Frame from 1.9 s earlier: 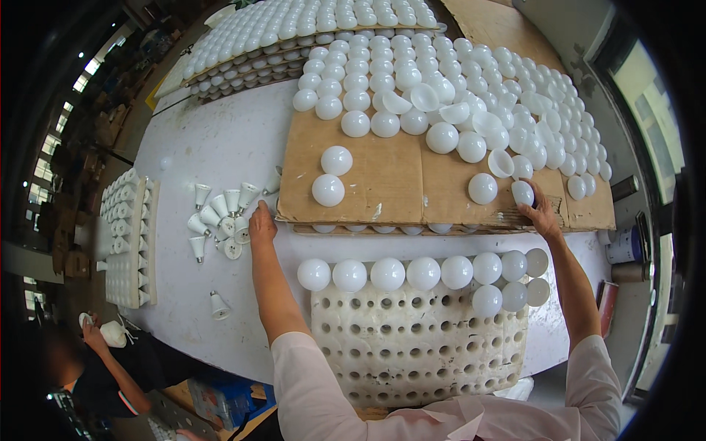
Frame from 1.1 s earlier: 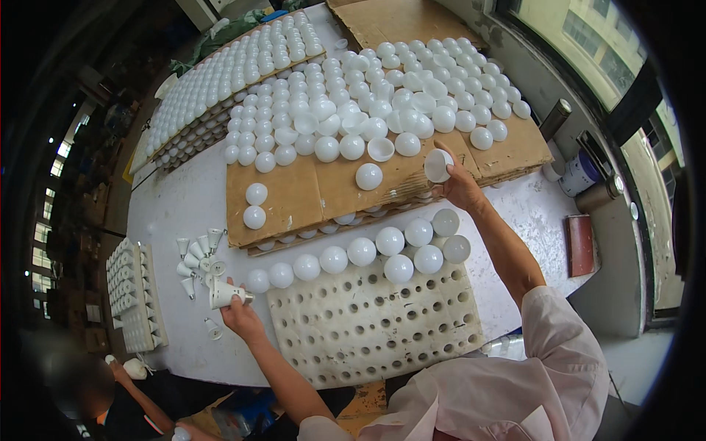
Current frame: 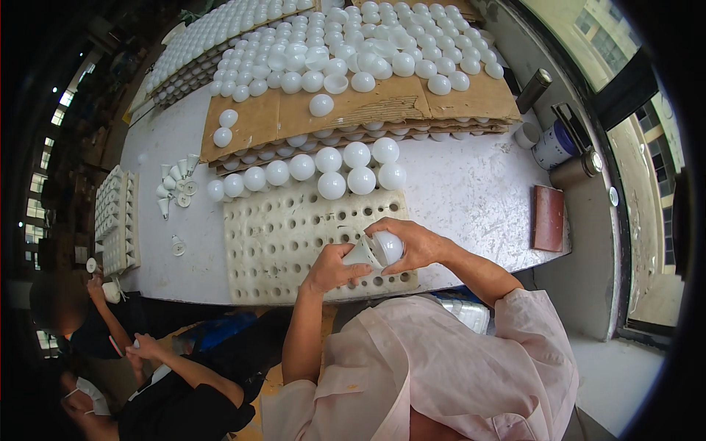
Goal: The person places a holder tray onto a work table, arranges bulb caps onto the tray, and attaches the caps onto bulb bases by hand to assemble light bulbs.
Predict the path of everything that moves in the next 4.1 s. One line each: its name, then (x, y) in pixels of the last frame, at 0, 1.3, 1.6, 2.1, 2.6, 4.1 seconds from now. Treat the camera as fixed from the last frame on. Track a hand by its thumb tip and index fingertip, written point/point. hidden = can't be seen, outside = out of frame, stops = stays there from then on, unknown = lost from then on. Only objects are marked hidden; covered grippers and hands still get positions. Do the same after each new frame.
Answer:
white dome bulb cap: (387, 247) (387, 268) (385, 270) (369, 275) (361, 267) (279, 195)
white conical bulb base: (361, 255) (367, 269) (366, 272) (360, 274) (355, 269) hidden
left hand: (370, 270)/(366, 263) (378, 280)/(376, 279) (377, 281)/(375, 283) (380, 287)/(360, 279) (371, 266)/(371, 266) (325, 260)/(324, 260)
right hand: (388, 274)/(369, 233) (374, 285)/(369, 261) (374, 286)/(367, 262) (364, 290)/(353, 265) (367, 282)/(355, 256) (296, 156)/(288, 139)

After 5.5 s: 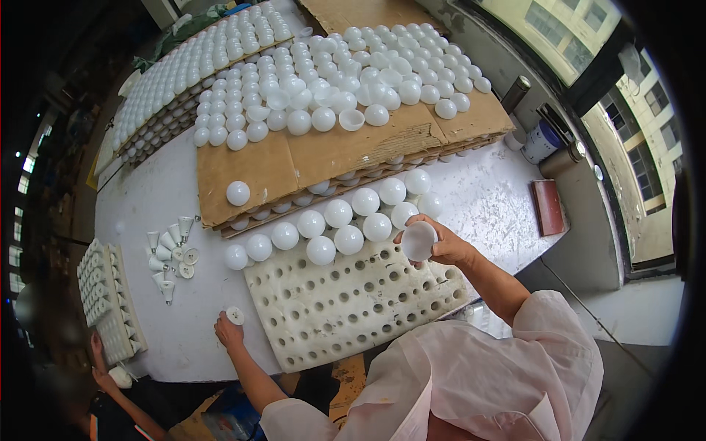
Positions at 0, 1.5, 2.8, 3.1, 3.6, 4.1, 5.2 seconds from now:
white dome bulb cap: (419, 240) (460, 281) (450, 309) (454, 306) (459, 301) (436, 280) (267, 272)
white conical bulb base: (234, 316) (468, 309) (464, 325) (468, 318) (482, 319) (460, 306) hidden
left hand: (238, 327)/(223, 315) (446, 316)/(438, 300) (449, 313)/(438, 304) (451, 310)/(437, 305) (455, 304)/(448, 302) (408, 277)/(438, 282) (247, 316)/(240, 312)
right hand: (436, 249)/(407, 220) (455, 308)/(441, 268) (443, 319)/(430, 300) (446, 318)/(434, 297) (455, 319)/(444, 290) (435, 303)/(426, 266) (283, 277)/(258, 263)

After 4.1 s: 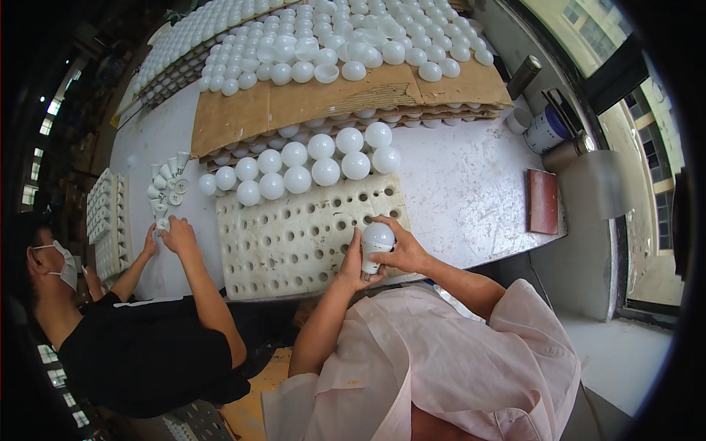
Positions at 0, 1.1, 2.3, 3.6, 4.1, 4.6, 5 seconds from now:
white dome bulb cap: (378, 237) (232, 199) stops
white dome bulb cap: (353, 71) (353, 71) (365, 76) (412, 241) (399, 253) (395, 263) (399, 268)
white conical bulb base: hidden hidden (189, 227) (381, 253) (376, 256) (377, 262) (383, 272)
left hand: (355, 229)/(386, 242) (212, 239)/(209, 235) (195, 231)/(184, 229) (390, 272)/(387, 253) (388, 274)/(382, 259) (390, 260)/(388, 258) (394, 264)/(393, 266)
right hand: (371, 261)/(374, 220) (245, 207)/(226, 190) (365, 87)/(373, 64) (408, 270)/(395, 226) (397, 276)/(381, 236) (394, 275)/(375, 246) (387, 281)/(380, 258)

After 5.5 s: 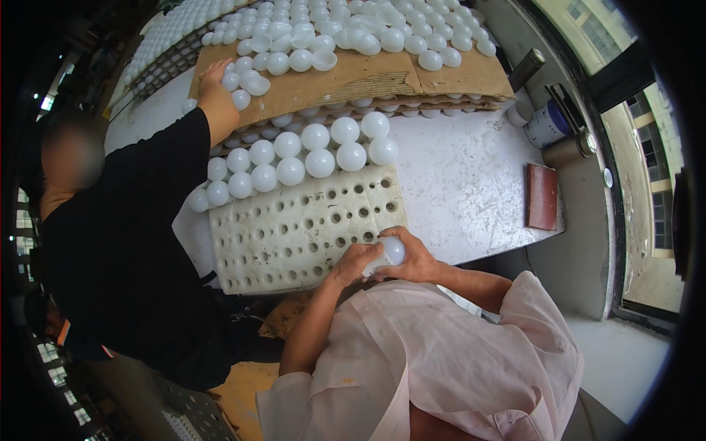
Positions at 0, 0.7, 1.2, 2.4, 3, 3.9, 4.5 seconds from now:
white dome bulb cap: (392, 250) (401, 195) (397, 202) stops
white dome bulb cap: (430, 61) (430, 61) (430, 61) (438, 89) (392, 153) (410, 235) (401, 253)
white conical bulb base: hidden hidden hidden (180, 189) (180, 234) (378, 246) (379, 254)
left hand: (381, 249)/(383, 261) (348, 245)/(346, 241) (322, 251)/(321, 248) (190, 198)/(187, 189) (190, 232)/(183, 228) (388, 270)/(385, 241) (393, 273)/(385, 256)
right hand: (382, 272)/(384, 236) (393, 203)/(391, 179) (439, 64)/(462, 46) (420, 88)/(430, 73) (395, 163)/(390, 134) (407, 265)/(389, 221) (400, 278)/(382, 235)

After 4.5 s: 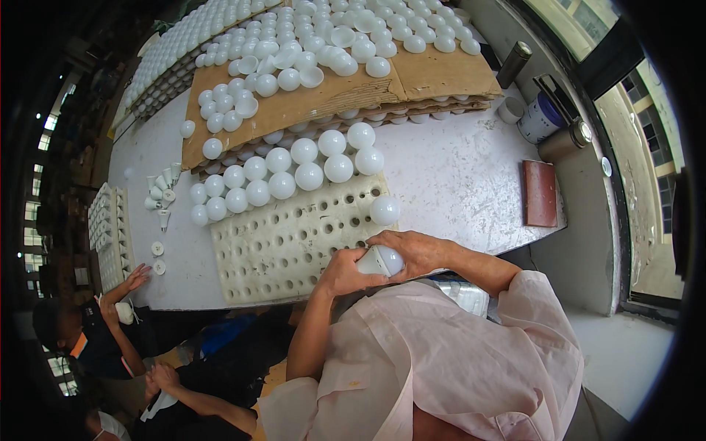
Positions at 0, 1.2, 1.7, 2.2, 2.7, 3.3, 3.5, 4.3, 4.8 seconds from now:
white dome bulb cap: (389, 260) (396, 268) (392, 267) (378, 248) (408, 211) (353, 219) stops
white conical bulb base: hidden hidden hidden hidden (171, 172) (171, 172) (171, 172) (193, 161) (177, 162)
left hand: (383, 279)/(376, 264) (398, 280)/(384, 272) (403, 276)/(389, 263) (395, 262)/(358, 237) (326, 252)/(315, 242) (289, 252)/(287, 248) (234, 237)/(232, 230) (194, 164)/(191, 158) (187, 168)/(181, 168)
right hand: (390, 284)/(370, 244) (388, 280)/(378, 262) (387, 277)/(374, 257) (380, 269)/(376, 226) (402, 231)/(407, 192) (368, 237)/(349, 208) (365, 230)/(348, 201) (384, 199)/(373, 175) (333, 92)/(313, 71)

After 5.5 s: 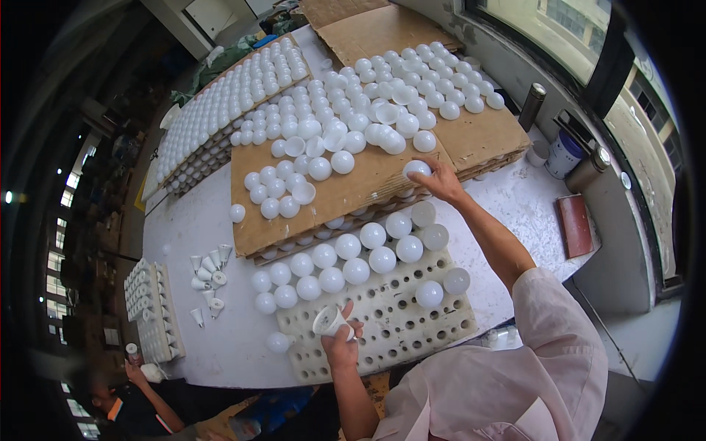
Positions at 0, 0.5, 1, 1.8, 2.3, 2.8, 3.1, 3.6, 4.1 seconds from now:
white dome bulb cap: (417, 171) (462, 292) (456, 326) (459, 353) (464, 352) (425, 322) (437, 281) (403, 303) (400, 302)
white conical bulb base: (331, 323) (429, 325) (434, 338) (441, 359) (447, 360) (420, 347) hidden hidden hidden
left hand: (338, 328)/(333, 311) (440, 342)/(430, 320) (445, 355)/(437, 328) (454, 367)/(443, 351) (462, 365)/(450, 353) (400, 320)/(438, 321) (387, 333)/(398, 331) (294, 312)/(294, 308) (224, 301)/(211, 290)
right hand: (412, 186)/(419, 160) (469, 314)/(442, 276) (459, 353)/(438, 315) (449, 367)/(437, 347) (455, 364)/(450, 354) (432, 353)/(418, 304) (434, 296)/(433, 260) (413, 315)/(399, 298) (414, 300)/(400, 284)

